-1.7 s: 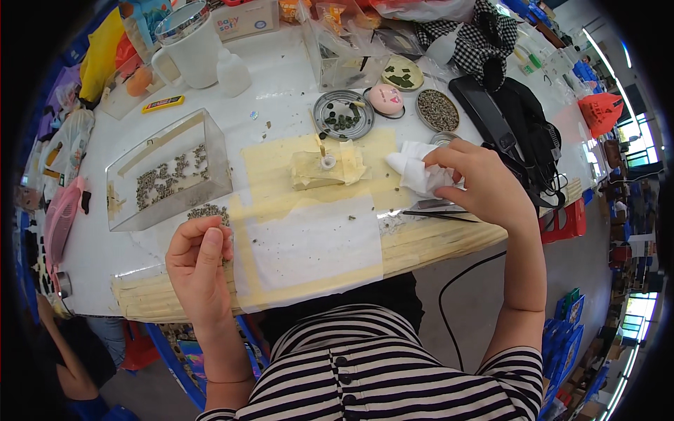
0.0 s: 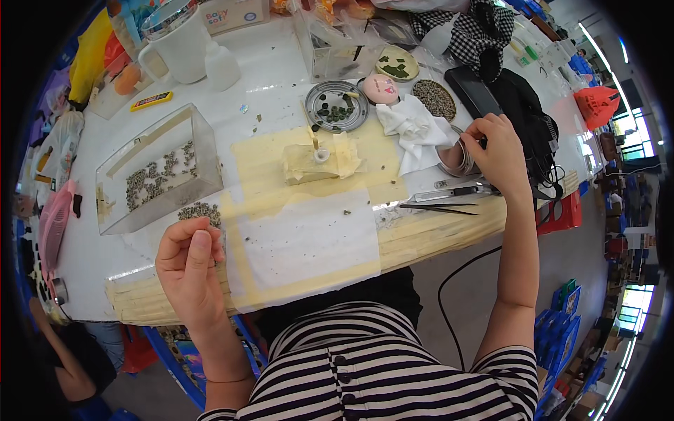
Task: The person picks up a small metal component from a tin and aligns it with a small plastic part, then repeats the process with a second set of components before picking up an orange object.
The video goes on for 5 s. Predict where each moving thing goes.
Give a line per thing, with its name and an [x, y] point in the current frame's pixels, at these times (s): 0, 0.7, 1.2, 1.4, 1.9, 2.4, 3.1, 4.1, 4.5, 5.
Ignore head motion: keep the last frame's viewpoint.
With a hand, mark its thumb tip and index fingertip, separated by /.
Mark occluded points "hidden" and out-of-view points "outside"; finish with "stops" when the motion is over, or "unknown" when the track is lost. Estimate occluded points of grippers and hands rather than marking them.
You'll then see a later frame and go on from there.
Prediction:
empty round metal tin lid: [455, 157] [566, 174] [574, 239] [570, 184] [283, 268] [261, 280] stops
small metal component: hidden hidden hidden hidden [230, 216] [270, 232] [290, 228] [293, 241] [292, 237] [286, 238]
left hand: [199, 236]/[203, 219] [191, 236]/[194, 220] [202, 233]/[202, 218] [205, 231]/[201, 212] [229, 228]/[219, 208] [265, 247]/[256, 225] [281, 242]/[266, 210] [283, 250]/[282, 235] stops
right hand: [469, 136]/[475, 137] [578, 181]/[577, 175] [580, 238]/[584, 242] [580, 194]/[582, 191] [306, 241]/[302, 226] [297, 243]/[288, 230] [296, 229]/[296, 221] [298, 248]/[294, 238] [294, 243]/[297, 233] [293, 241]/[288, 234]

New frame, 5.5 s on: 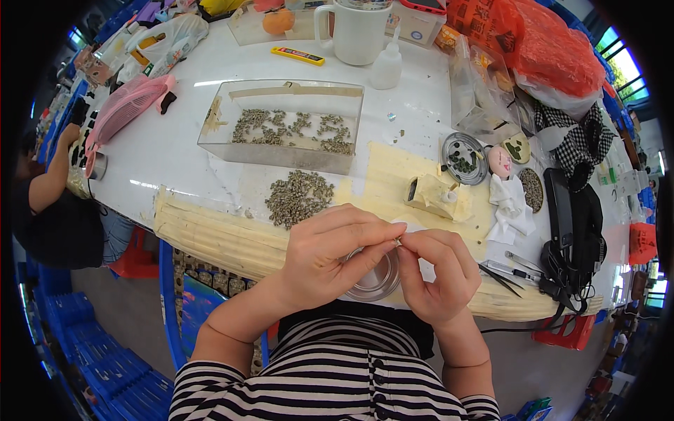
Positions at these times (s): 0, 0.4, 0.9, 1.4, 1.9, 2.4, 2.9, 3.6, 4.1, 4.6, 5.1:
small metal component: hidden hidden hidden hidden hidden hidden hidden hidden hidden [332, 207] [388, 233]
left hand: [385, 245]/[401, 227] [387, 249]/[405, 233] [384, 250]/[393, 236] [386, 250]/[395, 238] [383, 243]/[392, 230] [381, 248]/[393, 235] [346, 251]/[352, 239] [319, 225]/[317, 217] [316, 220]/[316, 217] [325, 215]/[330, 192] [377, 239]/[385, 202]
right hand: [400, 245]/[406, 236] [398, 253]/[398, 245] [399, 251]/[400, 246] [403, 254]/[400, 247] [405, 249]/[404, 230] [415, 249]/[402, 233] [428, 244]/[414, 233] [430, 242]/[416, 237] [415, 250]/[407, 241] [394, 255]/[390, 239] [395, 249]/[392, 222]

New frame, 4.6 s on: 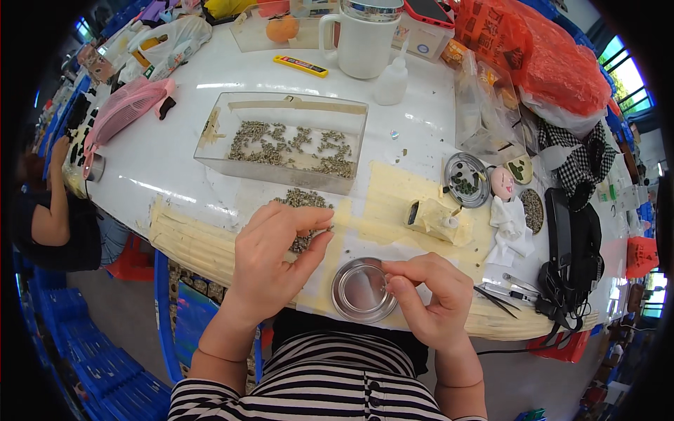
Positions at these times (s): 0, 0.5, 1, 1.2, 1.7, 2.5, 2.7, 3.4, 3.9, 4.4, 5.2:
small metal component: [331, 228] [386, 257] [401, 275] [402, 273] [402, 264] [407, 253] [400, 256] [396, 257] [401, 262] [402, 263] hidden
thin glue applicator stick: [456, 213] [456, 213] [456, 213] [456, 213] [456, 213] [456, 213] [456, 213] [449, 235] [442, 253] [430, 260] [428, 260]
left hand: [323, 236]/[329, 214] [375, 263]/[385, 230] [389, 278]/[406, 247] [394, 281]/[404, 249] [389, 270]/[400, 256] [391, 260]/[402, 246] [384, 262]/[397, 246] [384, 260]/[393, 248] [389, 265]/[396, 254] [392, 266]/[397, 254] unknown
right hand: [392, 278]/[388, 263] [394, 272]/[391, 247] [404, 275]/[395, 270] [409, 274]/[401, 272] [411, 270]/[403, 258] [412, 266]/[415, 254] [405, 268]/[405, 256] [459, 216]/[468, 199] [450, 251]/[456, 245] [449, 257]/[438, 248] [448, 254]/[438, 246]

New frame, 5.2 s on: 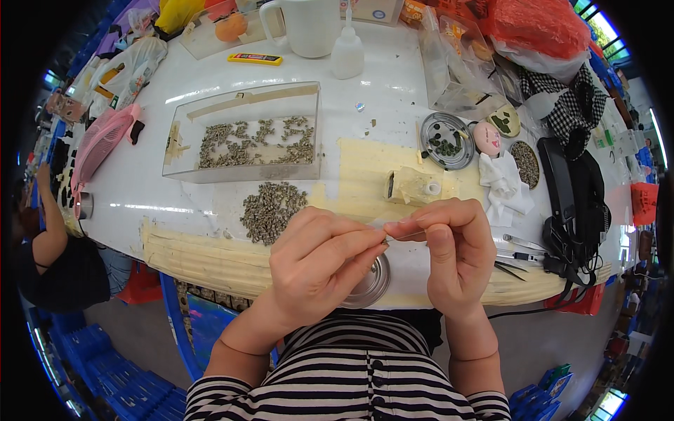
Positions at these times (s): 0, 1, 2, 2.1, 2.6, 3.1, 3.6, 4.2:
thin glue applicator stick: [410, 235] [445, 187] stops
right hand: [431, 226]/[419, 218] [393, 255]/[386, 244] [387, 262]/[385, 250] [388, 259]/[391, 245] [384, 257]/[392, 242] [395, 253]/[396, 250] [394, 251]/[401, 244] [391, 257]/[394, 239]

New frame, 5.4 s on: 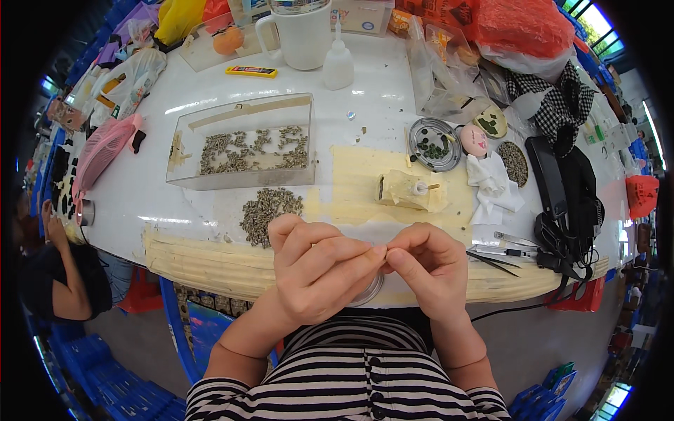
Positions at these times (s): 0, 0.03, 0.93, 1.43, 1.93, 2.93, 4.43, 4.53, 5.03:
left hand: [368, 267]/[377, 247] [368, 265]/[377, 246] [367, 256]/[372, 247] stops

